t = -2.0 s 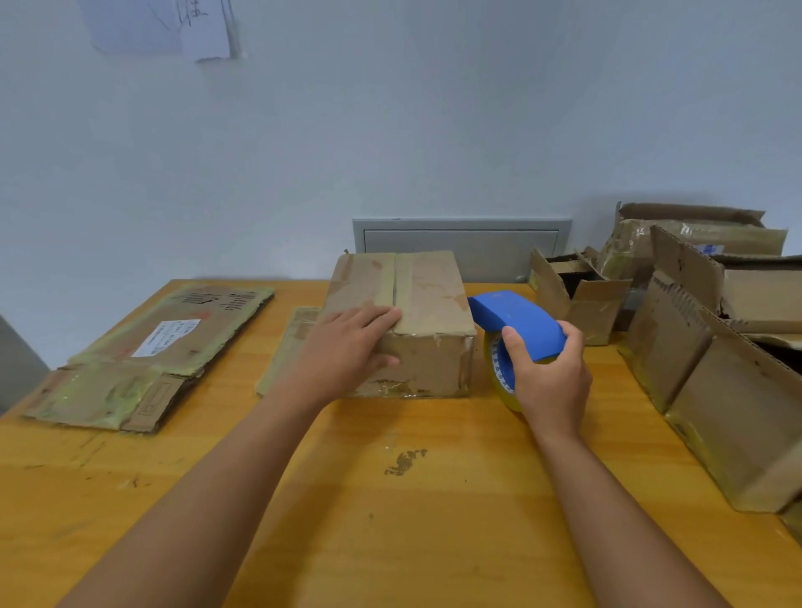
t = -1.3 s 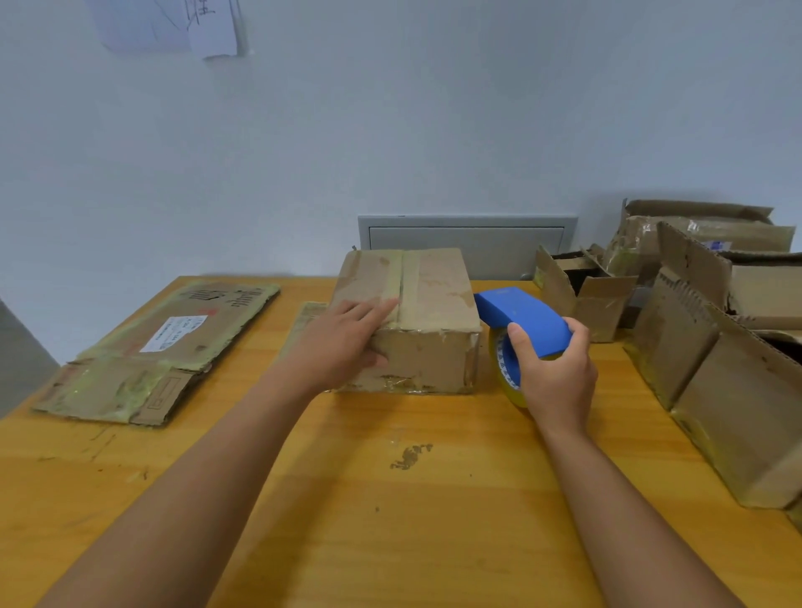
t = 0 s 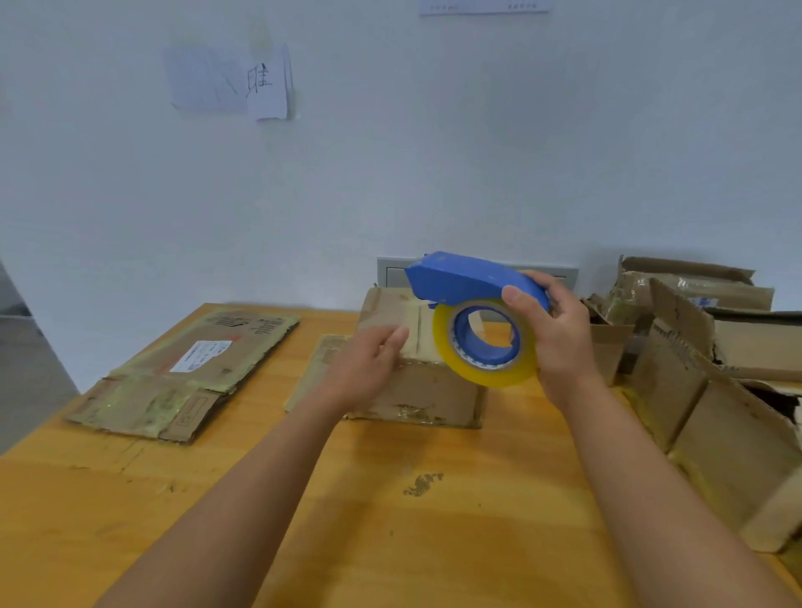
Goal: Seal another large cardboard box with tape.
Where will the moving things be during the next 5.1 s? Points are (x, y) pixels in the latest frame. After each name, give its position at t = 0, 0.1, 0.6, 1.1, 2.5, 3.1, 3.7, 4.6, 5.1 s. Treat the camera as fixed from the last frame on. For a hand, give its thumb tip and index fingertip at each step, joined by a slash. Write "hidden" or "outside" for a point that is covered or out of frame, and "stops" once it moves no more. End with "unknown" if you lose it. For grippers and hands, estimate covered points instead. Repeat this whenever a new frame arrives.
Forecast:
blue tape dispenser with tape roll: (481, 316) (479, 315) (474, 328) (469, 335) (512, 342) (509, 341) (511, 343) (492, 339) (531, 368)
left hand: (406, 328)/(410, 335) (379, 294)/(404, 324) (402, 300)/(413, 323) (401, 320)/(408, 330) (350, 342)/(343, 363) (351, 346)/(328, 367) (378, 378)/(367, 347) (405, 379)/(401, 350) (406, 380)/(409, 347)
right hand: (509, 288)/(511, 276) (511, 286)/(509, 276) (504, 304)/(497, 287) (497, 313)/(494, 291) (513, 314)/(512, 282) (502, 314)/(501, 283) (507, 314)/(507, 287) (483, 304)/(489, 281) (535, 343)/(534, 313)

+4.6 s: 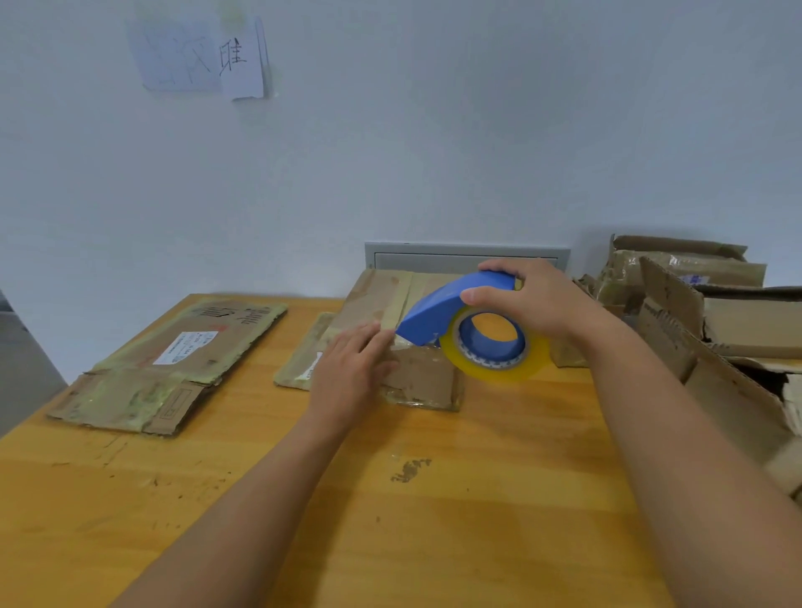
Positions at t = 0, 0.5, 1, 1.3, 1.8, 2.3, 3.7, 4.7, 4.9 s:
blue tape dispenser with tape roll: (477, 323) (518, 352) (517, 354) (566, 368) (529, 375) (539, 372) (509, 365) stops
left hand: (392, 366)/(388, 337) (393, 367)/(396, 333) (423, 361)/(426, 339) (415, 349)/(409, 338) (421, 371)/(430, 335) (461, 356)/(438, 343) (434, 362)/(428, 346) (434, 340)/(424, 335) (437, 352)/(421, 336)
right hand: (467, 287)/(475, 264) (522, 326)/(521, 296) (523, 330)/(523, 302) (567, 349)/(569, 313) (513, 347)/(515, 332) (525, 341)/(543, 323) (507, 349)/(544, 338) stops

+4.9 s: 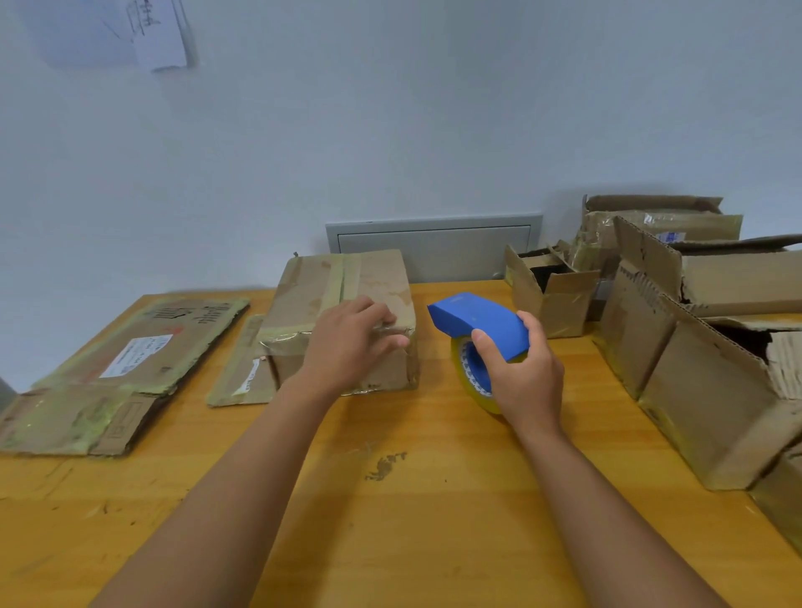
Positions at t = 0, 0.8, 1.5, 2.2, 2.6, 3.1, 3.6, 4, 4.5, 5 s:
taped brown cardboard box: (340, 320) (340, 321) (334, 323) (350, 324) (345, 325) (342, 325) (335, 328) (324, 342) (339, 335) (335, 334)
blue tape dispenser with tape roll: (482, 343) (482, 344) (482, 344) (487, 343) (491, 342) (497, 337) (494, 335) (502, 330) stops
left hand: (404, 337)/(387, 321) (392, 322)/(385, 318) (350, 334)/(327, 301) (350, 335)/(329, 319) (343, 341)/(333, 328) (319, 354)/(312, 324) (350, 359)/(339, 339) (420, 354)/(386, 356) (365, 351)/(333, 331) (378, 340)/(344, 327)
right hand: (479, 330)/(519, 312) (480, 330)/(520, 312) (480, 332)/(519, 313) (480, 332)/(523, 315) (486, 333)/(530, 316) (497, 328)/(541, 312) (495, 329)/(538, 312) (505, 326)/(548, 309) stops

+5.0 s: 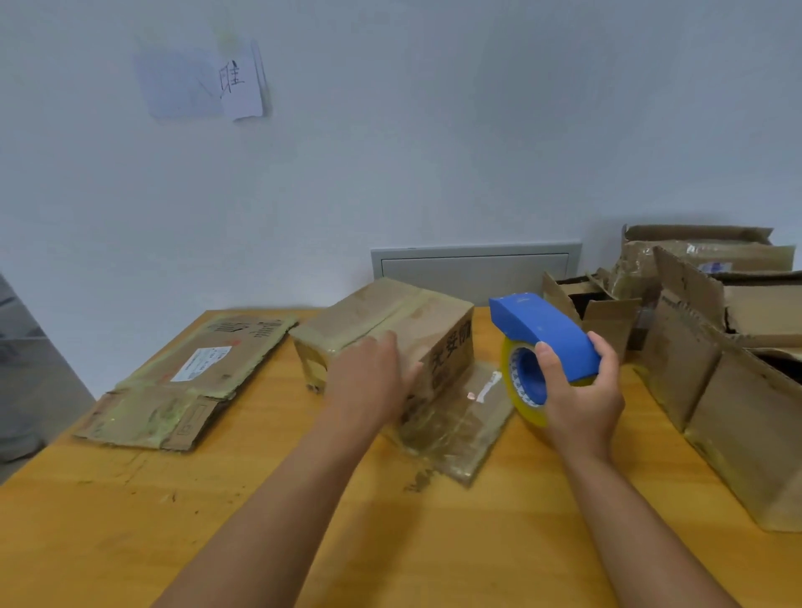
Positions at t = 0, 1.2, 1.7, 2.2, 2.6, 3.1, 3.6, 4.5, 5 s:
taped brown cardboard box: (386, 349) (402, 351) (402, 346) (355, 363) (355, 363) (355, 363) (355, 363) (365, 352) (370, 348)
blue tape dispenser with tape roll: (541, 352) (536, 360) (534, 334) (461, 341) (434, 356) (471, 346) (450, 321) (436, 319) (430, 318)
left hand: (421, 357)/(389, 344) (408, 373)/(397, 333) (398, 366)/(393, 332) (380, 312)/(407, 343) (362, 346)/(370, 354) (331, 332)/(335, 347) (321, 340)/(318, 353) (358, 368)/(355, 353) (368, 363)/(362, 340)
right hand: (546, 346)/(588, 330) (538, 354)/(580, 339) (555, 323)/(578, 301) (499, 312)/(496, 294) (461, 336)/(459, 302) (473, 325)/(478, 281) (437, 295)/(443, 252) (418, 295)/(424, 258) (406, 291)/(417, 260)

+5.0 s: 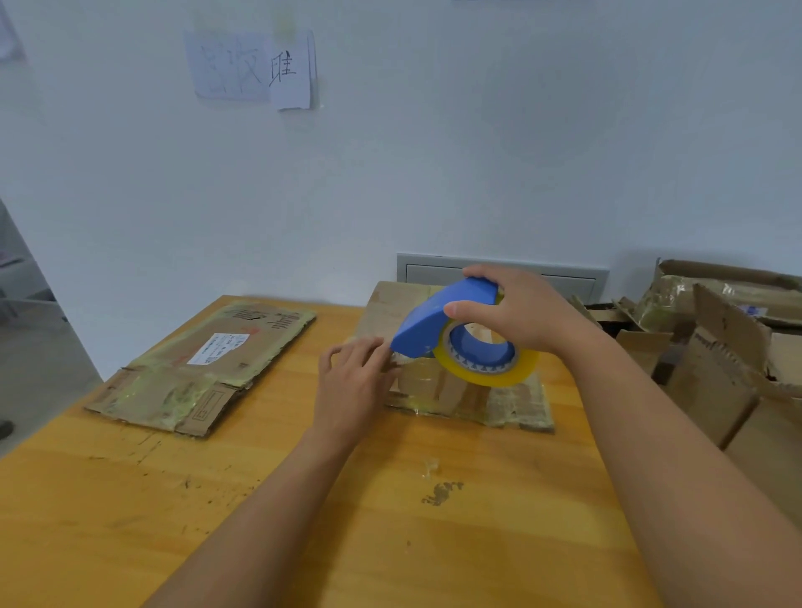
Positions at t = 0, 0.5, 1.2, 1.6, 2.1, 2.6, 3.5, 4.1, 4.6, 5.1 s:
taped brown cardboard box: (422, 357) (435, 350) (438, 345) (447, 344) (453, 340) (451, 344) (444, 342) stops
blue tape dispenser with tape roll: (469, 331) (520, 345) (520, 345) (555, 370) (538, 372) (597, 375) (557, 382) (550, 386) (544, 388) (540, 389)
left hand: (395, 368)/(390, 345) (390, 381)/(395, 348) (446, 367)/(433, 347) (433, 360)/(423, 351) (455, 366)/(452, 349) (455, 371)/(451, 356) (481, 360)/(460, 353) (484, 363)/(462, 346) (487, 358)/(469, 344) (478, 356)/(466, 341)
right hand: (451, 301)/(460, 271) (510, 319)/(510, 288) (516, 311)/(515, 288) (559, 345)/(556, 316) (547, 346)/(545, 319) (597, 360)/(592, 323) (556, 354)/(584, 336) (555, 375)/(588, 362) (551, 379)/(582, 365) (541, 380)/(578, 368)

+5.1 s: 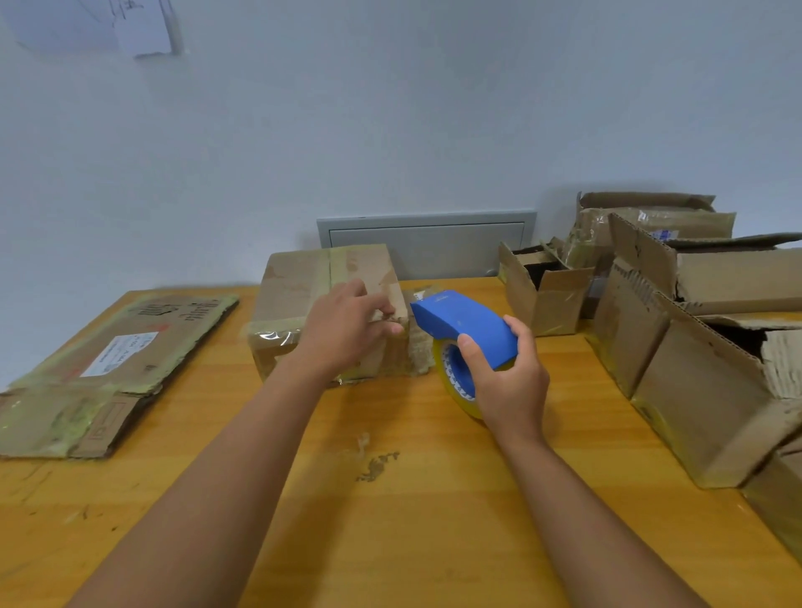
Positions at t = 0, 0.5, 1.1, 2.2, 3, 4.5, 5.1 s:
taped brown cardboard box: (328, 312) (326, 319) (325, 314) (323, 316) (312, 315) (283, 381) (280, 383)
blue tape dispenser with tape roll: (466, 345) (467, 345) (468, 346) (459, 327) (432, 326) (459, 378) (462, 378)
left hand: (401, 319)/(390, 305) (396, 319)/(382, 307) (376, 313)/(384, 297) (338, 326)/(331, 311) (333, 332)/(314, 321) (382, 392)/(360, 364) (373, 365)/(366, 362)
right hand: (465, 336)/(503, 317) (465, 336)/(505, 318) (469, 339)/(505, 318) (460, 323)/(500, 297) (436, 328)/(477, 302) (460, 378)/(505, 346) (464, 380)/(510, 347)

